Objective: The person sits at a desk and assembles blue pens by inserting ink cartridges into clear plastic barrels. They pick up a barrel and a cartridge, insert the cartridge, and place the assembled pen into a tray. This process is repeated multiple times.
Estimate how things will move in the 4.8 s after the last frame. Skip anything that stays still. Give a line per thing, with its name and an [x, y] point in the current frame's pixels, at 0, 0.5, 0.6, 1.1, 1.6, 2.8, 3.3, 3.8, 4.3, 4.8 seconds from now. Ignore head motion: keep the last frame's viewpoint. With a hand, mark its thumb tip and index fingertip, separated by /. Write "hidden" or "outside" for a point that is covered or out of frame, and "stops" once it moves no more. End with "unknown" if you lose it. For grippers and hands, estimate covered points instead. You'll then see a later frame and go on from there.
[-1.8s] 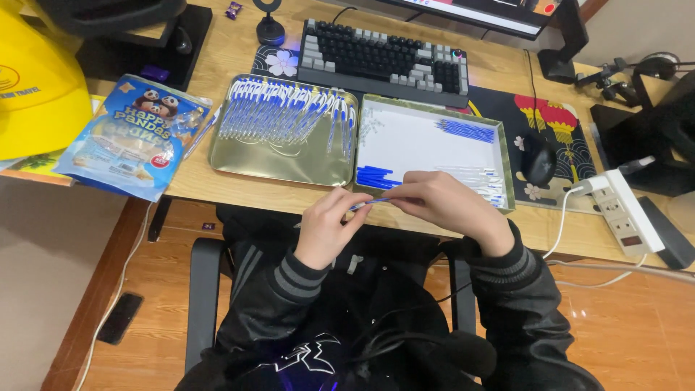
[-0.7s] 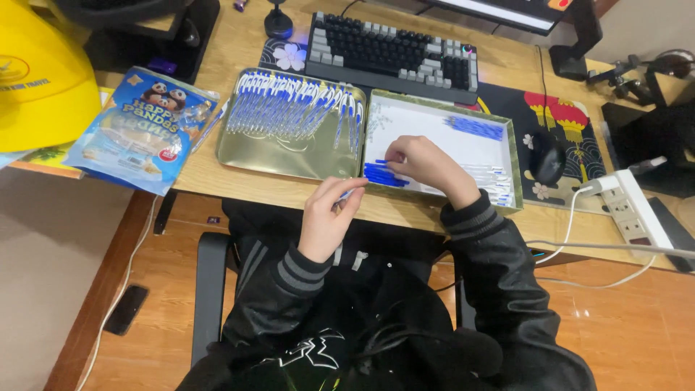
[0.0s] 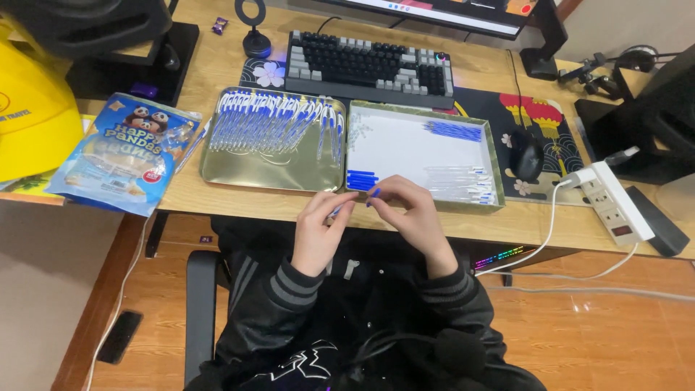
clear pen barrel with white clip: [335, 212] [341, 218] [343, 218] [337, 217] [337, 215] [356, 208] stops
right hand: [368, 203]/[368, 195] [373, 202]/[373, 195] [371, 203]/[372, 195] [368, 208]/[366, 200] [371, 204]/[367, 193] [378, 197]/[376, 190] [375, 211]/[364, 191] [394, 205]/[380, 193] [389, 211]/[374, 198] [382, 214]/[370, 200]

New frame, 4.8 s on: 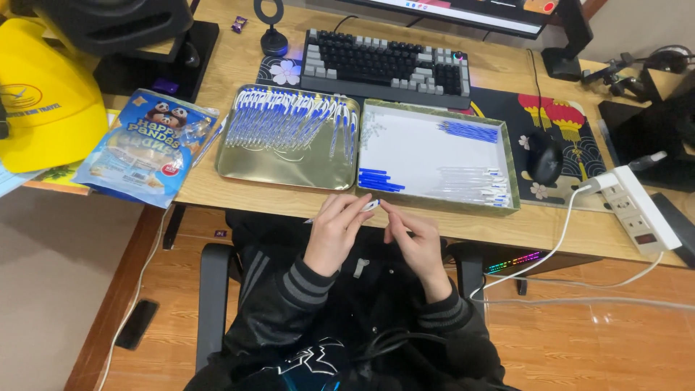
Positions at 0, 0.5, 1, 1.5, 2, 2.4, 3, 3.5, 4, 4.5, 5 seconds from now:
clear pen barrel with white clip: [365, 207] [327, 109] hidden hidden hidden hidden hidden hidden hidden hidden hidden
blue pen plunger: [379, 202] [338, 95] hidden hidden hidden hidden hidden hidden hidden hidden hidden
clear pen barrel with white clip: hidden hidden hidden hidden hidden hidden hidden [426, 139] [345, 131] [316, 173] [362, 193]
left hand: [369, 214]/[371, 197] [333, 108]/[330, 109] [343, 111]/[329, 108] [336, 121]/[332, 120] [346, 140]/[345, 131] [351, 148]/[354, 138] [351, 149]/[353, 144] [390, 134]/[396, 122] [335, 153]/[341, 140] [329, 169]/[331, 154] [364, 200]/[371, 185]
right hand: [392, 217]/[380, 202] [453, 179]/[439, 168] [441, 163]/[425, 157] [462, 131]/[456, 130] [461, 144]/[459, 137] [460, 151]/[458, 147] [454, 171]/[453, 164] [432, 127]/[432, 113] [386, 126]/[384, 124] [393, 124]/[391, 116] [375, 192]/[376, 187]

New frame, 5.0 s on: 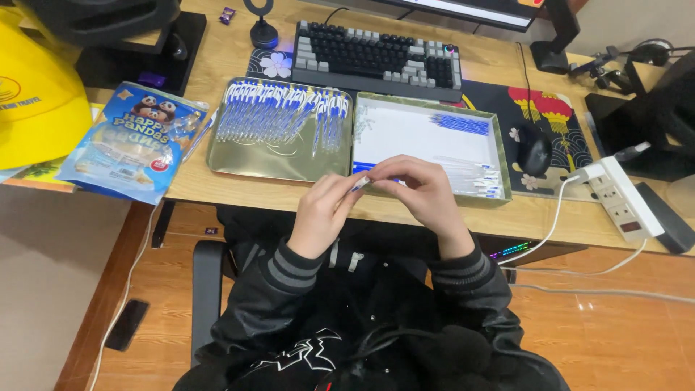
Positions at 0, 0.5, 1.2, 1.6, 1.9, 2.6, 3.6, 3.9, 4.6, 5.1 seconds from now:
clear pen barrel with white clip: [357, 185] [358, 188] [350, 178] [348, 179] [347, 181] [343, 184] [346, 193] stops
thin blue ink cartridge: hidden hidden hidden hidden hidden [442, 98] [398, 155] [362, 175] hidden hidden
left hand: [360, 192]/[366, 177] [362, 193]/[367, 175] [356, 187]/[358, 164] [355, 187]/[360, 164] [353, 188]/[360, 166] [351, 185]/[360, 167] [363, 189]/[365, 178] stops
right hand: [371, 184]/[373, 178] [364, 182]/[364, 175] [461, 124]/[459, 124] [460, 123]/[461, 125] [466, 124]/[463, 128] [443, 107]/[434, 100] [383, 163]/[384, 153] [383, 164]/[377, 152] [443, 156]/[441, 155] [441, 160]/[440, 155]

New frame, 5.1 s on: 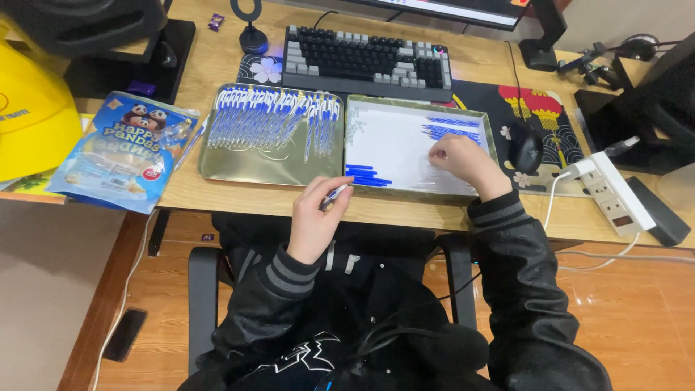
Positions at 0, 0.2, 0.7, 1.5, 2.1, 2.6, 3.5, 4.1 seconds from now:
clear pen barrel with white clip: [332, 195] [329, 194] [316, 188] [332, 192] [339, 198] [360, 214] [355, 225] [363, 222]
blue pen plunger: hidden hidden hidden [356, 168] [359, 188] [376, 215] stops
left hand: [351, 192]/[354, 179] [346, 187]/[351, 175] [327, 180]/[331, 164] [344, 187]/[348, 172] [352, 192]/[355, 179] [371, 214]/[375, 203] [374, 222]/[376, 213] [377, 223]/[378, 209]
right hand: [432, 161]/[431, 157] [428, 159]/[427, 157] [357, 160]/[354, 158] [361, 171]/[357, 163] [362, 198]/[357, 177] [376, 221]/[375, 209] [393, 210]/[388, 204] [379, 214]/[377, 205]

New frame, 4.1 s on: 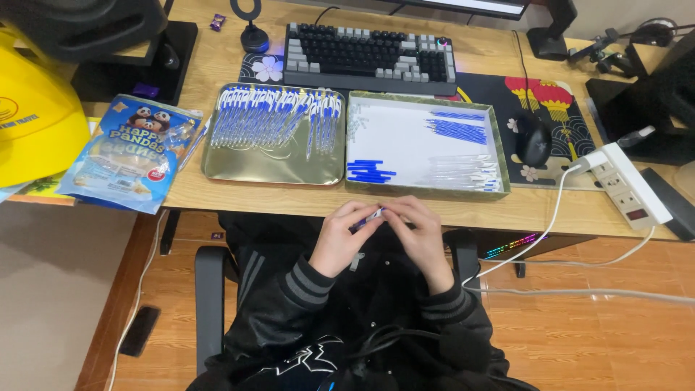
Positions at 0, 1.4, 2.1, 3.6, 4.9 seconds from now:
blue pen plunger: [381, 210] [388, 195] [385, 198] hidden hidden
left hand: [381, 221]/[381, 207] outside outside [317, 116]/[314, 113] [329, 181]/[323, 171]
right hand: [383, 212]/[380, 203] [379, 219]/[372, 229] [376, 221]/[368, 225] [444, 160]/[441, 156] [366, 120]/[362, 119]

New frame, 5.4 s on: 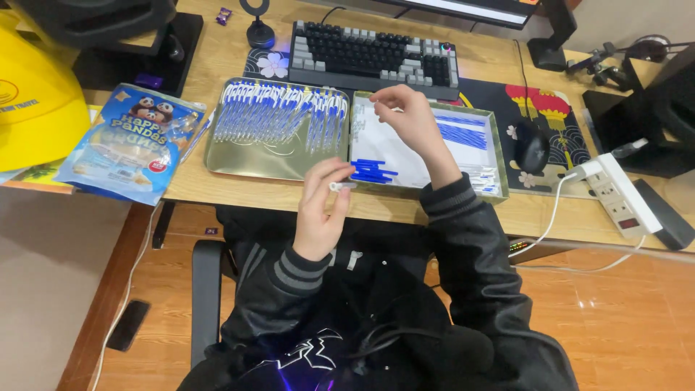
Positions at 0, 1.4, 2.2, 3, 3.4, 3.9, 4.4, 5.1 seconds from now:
clear pen barrel with white clip: [341, 186] [355, 195] [357, 197] [350, 201] [346, 199] stops
thin blue ink cartridge: hidden hidden [450, 124] [397, 168] hidden hidden hidden hidden
blue pen plunger: hidden hidden hidden hidden hidden [372, 149] [371, 167] [369, 179]
left hand: [347, 187]/[354, 167] [366, 193]/[370, 186] [370, 191]/[378, 182] [367, 196]/[370, 189] [364, 192]/[369, 183] [361, 190]/[365, 180] [355, 187]/[362, 179] [359, 190]/[359, 183]
right hand: [378, 106]/[372, 96] [410, 138]/[409, 135] [449, 122]/[445, 105] [376, 180]/[379, 171] [386, 147]/[381, 145] [382, 155]/[378, 149] [365, 179]/[363, 168] [360, 190]/[363, 178]

